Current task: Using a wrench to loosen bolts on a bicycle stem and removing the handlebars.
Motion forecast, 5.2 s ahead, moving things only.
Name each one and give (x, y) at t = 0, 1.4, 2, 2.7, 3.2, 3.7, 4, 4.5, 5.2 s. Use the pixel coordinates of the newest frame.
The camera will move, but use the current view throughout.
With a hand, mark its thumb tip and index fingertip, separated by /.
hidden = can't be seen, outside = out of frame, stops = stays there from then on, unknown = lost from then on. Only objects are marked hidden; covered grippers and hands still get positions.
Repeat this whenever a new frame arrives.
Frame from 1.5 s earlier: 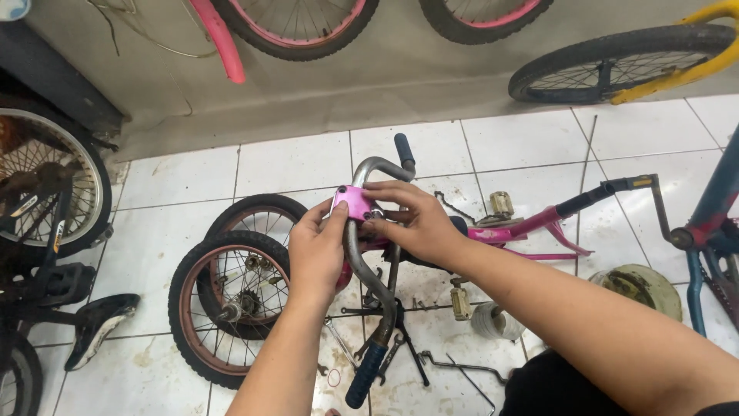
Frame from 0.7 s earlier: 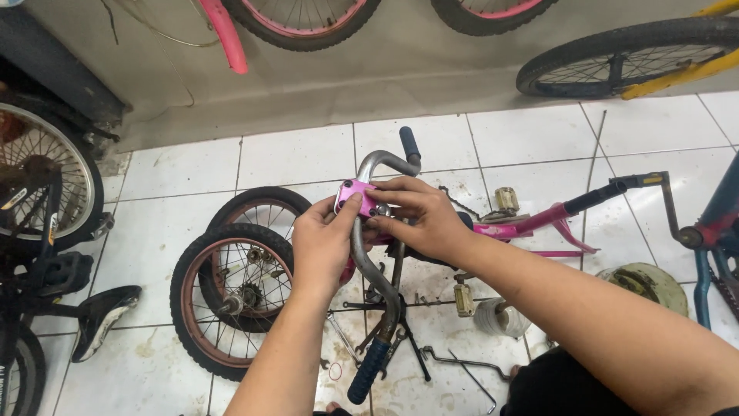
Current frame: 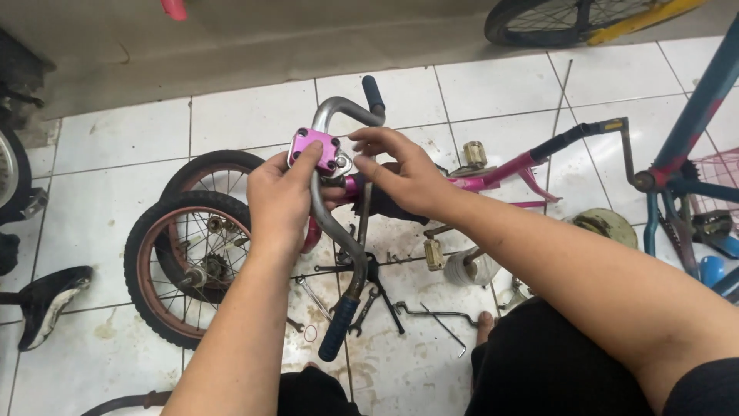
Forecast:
steel handlebar with blue grips and pink clamp: (319, 208) (294, 197) (300, 197) (322, 202) (321, 202) (321, 198) (320, 201) stops
dark stem bolt: hidden hidden hidden (375, 155) (333, 130) (329, 129) (330, 133) stops
left hand: (314, 147)/(312, 160) (289, 143)/(288, 154) (294, 142)/(291, 154) (316, 142)/(313, 153) stops
right hand: (355, 157)/(351, 132) (409, 286)/(391, 263) (407, 278)/(406, 261) (379, 169)/(379, 154) (343, 139)/(336, 125) (344, 135)/(329, 128) (341, 140)/(336, 128) stops

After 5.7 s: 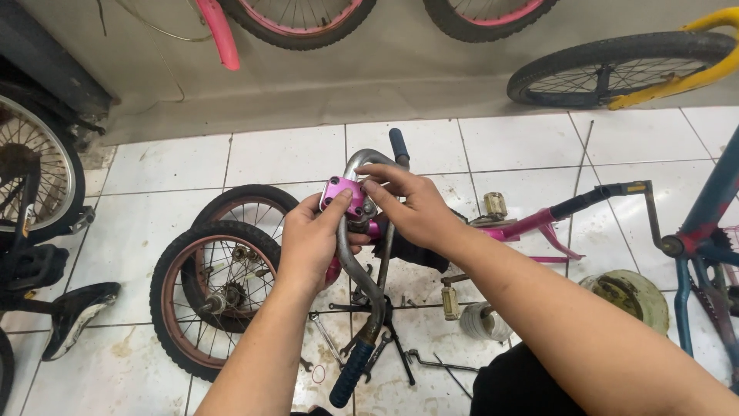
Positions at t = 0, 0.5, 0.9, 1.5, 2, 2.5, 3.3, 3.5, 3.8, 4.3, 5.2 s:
steel handlebar with blue grips and pink clamp: (344, 250) (344, 249) (342, 248) (338, 252) (330, 252) (327, 248) (339, 260) stops
dark stem bolt: hidden hidden hidden hidden hidden hidden hidden hidden (377, 220) (341, 208) (345, 213)
left hand: (345, 193)/(341, 200) (345, 193)/(342, 200) (343, 192)/(338, 198) (337, 188)/(335, 193) (329, 190)/(328, 194) (326, 187)/(324, 195) (337, 199)/(335, 203) stops
right hand: (367, 180)/(361, 170) (365, 191)/(366, 184) (378, 174)/(366, 180) (422, 334)/(421, 322) (404, 327)/(398, 304) (408, 311)/(401, 302) (403, 325)/(407, 329) (390, 308)/(394, 304) (383, 233)/(379, 213) (352, 208)/(339, 197) (355, 216)/(344, 209)

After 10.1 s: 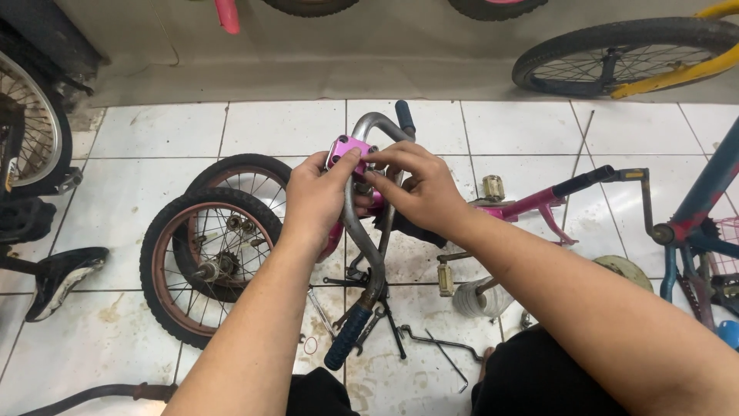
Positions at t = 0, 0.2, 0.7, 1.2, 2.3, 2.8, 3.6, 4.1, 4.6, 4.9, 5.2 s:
steel handlebar with blue grips and pink clamp: (350, 215) (349, 215) (346, 217) (346, 222) (328, 213) (343, 224) stops
dark stem bolt: hidden hidden hidden hidden hidden hidden (368, 123) (322, 126) stops
left hand: (355, 151)/(350, 161) (354, 150)/(348, 159) (352, 150)/(347, 159) (348, 153)/(340, 161) (332, 148)/(327, 159) (345, 156)/(339, 162) (345, 158)/(339, 163) (348, 160)/(345, 167) stops
right hand: (366, 173)/(366, 159) (364, 171)/(369, 163) (364, 175)/(371, 166) (422, 331)/(417, 320) (384, 294)/(385, 287) (398, 303)/(401, 304) (368, 141)/(372, 120) (340, 140)/(324, 135) (335, 143)/(332, 139) stops

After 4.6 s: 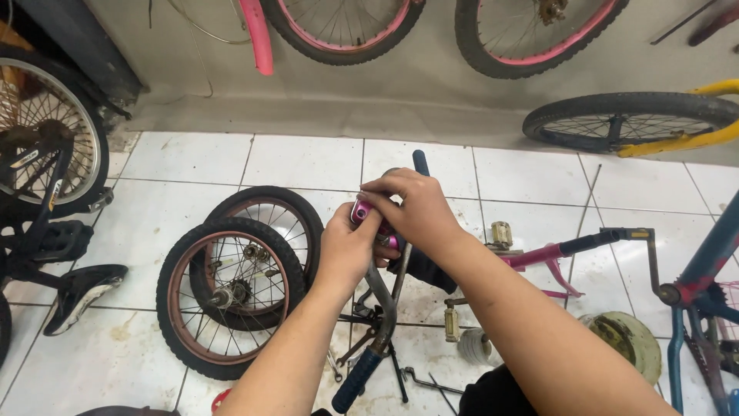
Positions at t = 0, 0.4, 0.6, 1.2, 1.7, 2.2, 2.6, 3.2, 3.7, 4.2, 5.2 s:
steel handlebar with blue grips and pink clamp: (373, 275) (370, 272) (370, 273) (371, 274) (370, 275) (371, 276) (371, 274) (368, 274) (368, 273) (356, 267) (347, 266)
dark stem bolt: (361, 191) (362, 191) (361, 191) (363, 194) (364, 196) (364, 193) (366, 193) (365, 197) (366, 206) stops
left hand: (378, 210)/(376, 213) (376, 209)/(373, 214) (376, 209)/(373, 214) (378, 210)/(376, 215) (378, 209)/(374, 216) (379, 208)/(375, 215) (379, 208)/(375, 216) (377, 210)/(372, 215) (376, 211)/(374, 209) (365, 204)/(362, 202) (355, 206)/(349, 198)
right hand: (365, 195)/(363, 191) (368, 195)/(362, 186) (367, 195)/(364, 189) (374, 195)/(367, 193) (371, 185)/(364, 179) (369, 193)/(371, 189) (369, 195)/(370, 190) (359, 194)/(373, 192) (421, 231)/(448, 265) (410, 363)/(409, 357) (398, 366)/(396, 361)

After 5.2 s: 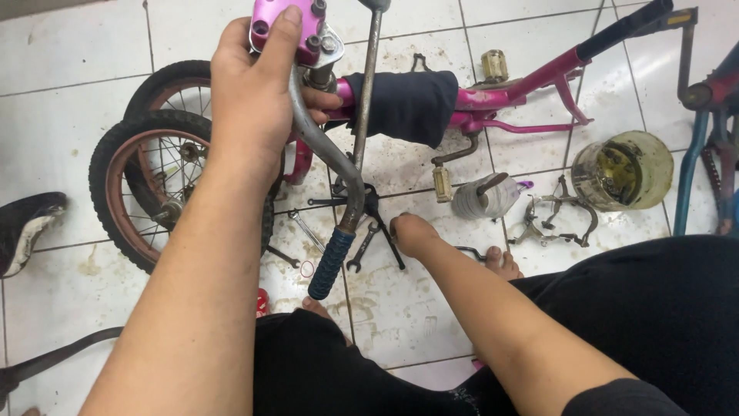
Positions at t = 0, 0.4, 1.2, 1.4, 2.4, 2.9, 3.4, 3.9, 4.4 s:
steel handlebar with blue grips and pink clamp: (305, 125) (319, 124) (324, 130) (329, 129) stops
dark stem bolt: hidden hidden outside (275, 23) (284, 27) (281, 24) (285, 30) (290, 34) (291, 35)
left hand: (288, 20)/(284, 22) (309, 19)/(303, 34) (321, 48)/(314, 50) (324, 54)/(319, 55) (329, 54)/(321, 46) (325, 63)/(321, 50) (329, 60)/(321, 49) (326, 63)/(321, 50) (330, 67)/(322, 54)
right hand: (398, 240)/(395, 236) (435, 236)/(429, 234) (302, 7)/outside (290, 29)/(277, 10) (288, 45)/(283, 21) (283, 35)/(285, 13) (300, 37)/(292, 24) (302, 41)/(300, 34) (301, 41)/(297, 33)

